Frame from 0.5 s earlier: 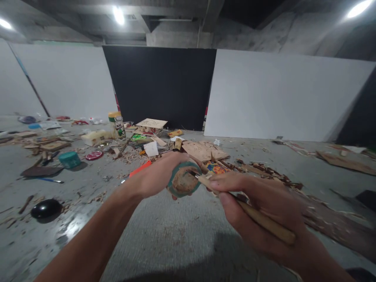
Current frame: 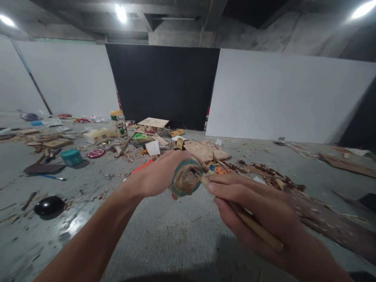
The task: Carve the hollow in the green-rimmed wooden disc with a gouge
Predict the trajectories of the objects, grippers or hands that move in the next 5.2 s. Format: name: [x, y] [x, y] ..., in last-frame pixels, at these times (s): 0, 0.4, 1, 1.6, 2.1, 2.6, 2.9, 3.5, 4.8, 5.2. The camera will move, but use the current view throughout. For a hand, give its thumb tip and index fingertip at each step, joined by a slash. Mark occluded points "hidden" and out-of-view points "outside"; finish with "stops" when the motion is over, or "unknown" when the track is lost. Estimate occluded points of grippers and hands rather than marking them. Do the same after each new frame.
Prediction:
green-rimmed wooden disc: [187, 178] [197, 177] [200, 171] [199, 181] [198, 185] [196, 181] [196, 178] [195, 170] [188, 158] [186, 157]
wooden-handled gouge: [236, 208] [246, 182] [237, 174] [250, 180] [244, 179] [229, 176] [231, 180] [271, 200] [224, 198] [222, 188]
left hand: [195, 174]/[202, 178] [202, 158]/[217, 172] [194, 154]/[213, 152] [195, 156]/[214, 165] [200, 167]/[215, 182] [193, 163]/[208, 169] [193, 155]/[212, 165] [190, 160]/[207, 154] [180, 143]/[195, 140] [177, 140]/[192, 137]
right hand: [222, 200]/[206, 199] [232, 172]/[233, 180] [234, 157]/[223, 164] [242, 162]/[229, 178] [236, 160]/[228, 177] [227, 159]/[222, 172] [231, 162]/[225, 178] [288, 177]/[231, 178] [217, 190]/[204, 188] [213, 186]/[199, 179]

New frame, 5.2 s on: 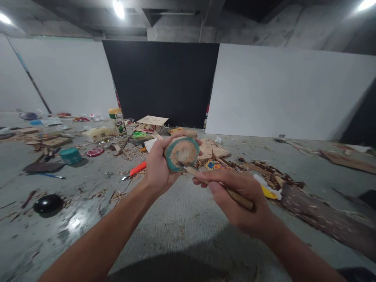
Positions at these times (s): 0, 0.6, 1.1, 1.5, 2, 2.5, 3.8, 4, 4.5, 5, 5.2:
green-rimmed wooden disc: [182, 154] [187, 159] [186, 159] [179, 154] [184, 159] [185, 160] [189, 165] [186, 162] [176, 155] [185, 159] [190, 162]
wooden-handled gouge: [217, 186] [223, 184] [234, 172] [216, 189] [216, 187] [225, 183] [231, 175] [231, 173] [209, 184] [228, 182] [224, 184]
left hand: [172, 137]/[189, 134] [178, 142]/[195, 140] [176, 143]/[195, 139] [165, 141]/[183, 132] [172, 146]/[188, 140] [175, 146]/[191, 141] [186, 149]/[200, 152] [180, 145]/[196, 145] [164, 142]/[179, 135] [174, 146]/[191, 138] [178, 149]/[194, 142]
right hand: [210, 184]/[194, 176] [216, 184]/[199, 181] [227, 170]/[214, 167] [214, 187]/[204, 185] [217, 181]/[205, 179] [220, 176]/[210, 173] [219, 173]/[211, 172] [222, 170]/[213, 171] [209, 175]/[202, 177] [214, 178]/[211, 169] [210, 181]/[208, 171]

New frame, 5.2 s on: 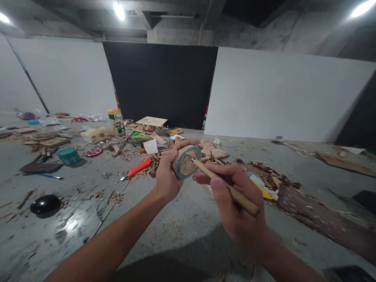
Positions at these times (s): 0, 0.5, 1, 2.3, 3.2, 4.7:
wooden-handled gouge: [222, 184] [218, 198] [204, 202] [208, 192] [209, 191] [220, 187]
left hand: [177, 150]/[193, 142] [181, 154]/[195, 147] [174, 151]/[187, 143] [177, 149]/[191, 142] [172, 149]/[185, 140] [176, 149]/[193, 143]
right hand: [208, 180]/[206, 171] [209, 192]/[203, 181] [198, 199]/[193, 185] [200, 194]/[195, 180] [204, 185]/[196, 184] [212, 174]/[195, 175]

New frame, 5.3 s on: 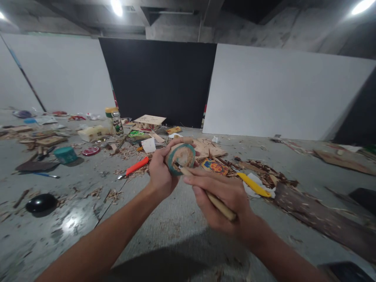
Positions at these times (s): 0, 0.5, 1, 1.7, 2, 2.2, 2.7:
green-rimmed wooden disc: [182, 158] [175, 155] [175, 157] [188, 165] [183, 167] [180, 168] [190, 156]
wooden-handled gouge: [204, 192] [213, 181] [211, 189] [247, 163] [245, 162] [238, 165] [232, 177]
left hand: [171, 146]/[186, 141] [167, 141]/[180, 139] [167, 142]/[180, 139] [191, 173]/[195, 157] [185, 191]/[191, 181] [182, 160]/[191, 160] [199, 164]/[198, 145]
right hand: [196, 192]/[180, 182] [207, 179]/[192, 173] [199, 185]/[188, 183] [239, 153]/[232, 155] [238, 150]/[231, 153] [226, 155]/[216, 156] [220, 170]/[213, 171]

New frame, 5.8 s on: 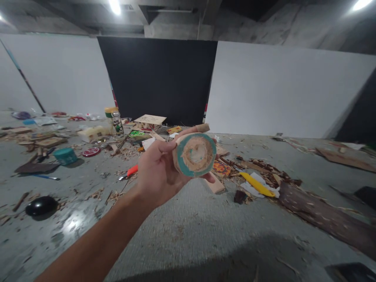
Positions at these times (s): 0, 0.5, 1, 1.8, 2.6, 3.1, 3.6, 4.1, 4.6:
green-rimmed wooden disc: [196, 155] [195, 155] [197, 161] [189, 157] [181, 154] [177, 152] [172, 151] [169, 153] [170, 155]
wooden-handled gouge: hidden hidden [279, 192] [238, 201] [222, 190] [225, 189] [222, 188] [224, 188] [223, 185]
left hand: [179, 142]/[205, 127] [180, 141]/[206, 127] [187, 142]/[212, 138] [177, 142]/[198, 126] [196, 157]/[196, 121] [173, 140]/[186, 126] [162, 131]/[181, 126] [158, 130]/[180, 121] [161, 134]/[187, 118]

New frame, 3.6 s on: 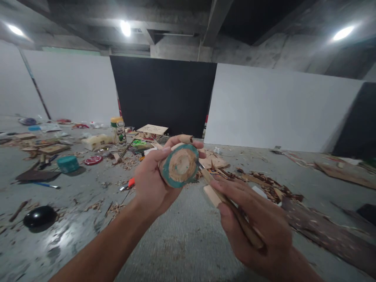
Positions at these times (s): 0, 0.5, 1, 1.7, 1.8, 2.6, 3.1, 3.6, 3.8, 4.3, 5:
green-rimmed wooden disc: [180, 165] [178, 166] [178, 169] [179, 170] [181, 171] [179, 170] [177, 169] [178, 170] [179, 172] stops
wooden-handled gouge: [227, 203] [229, 203] [228, 200] [235, 199] [238, 198] [229, 193] [228, 192] [228, 194] [229, 195] [228, 193] [224, 193]
left hand: [171, 146]/[190, 143] [168, 145]/[188, 138] [171, 149]/[193, 135] [182, 150]/[200, 153] [182, 149]/[200, 153] [184, 148]/[200, 153] [181, 148]/[198, 151] [182, 150]/[199, 154] [185, 152]/[199, 157] [185, 155]/[203, 155] [187, 156]/[202, 163]
right hand: [225, 207]/[211, 184] [225, 208]/[208, 186] [227, 203]/[210, 184] [236, 203]/[216, 197] [238, 197]/[219, 186] [225, 192]/[212, 183] [227, 192]/[214, 182] [226, 193]/[212, 182] [224, 192]/[212, 186] [223, 191]/[209, 185] [219, 190]/[207, 186]

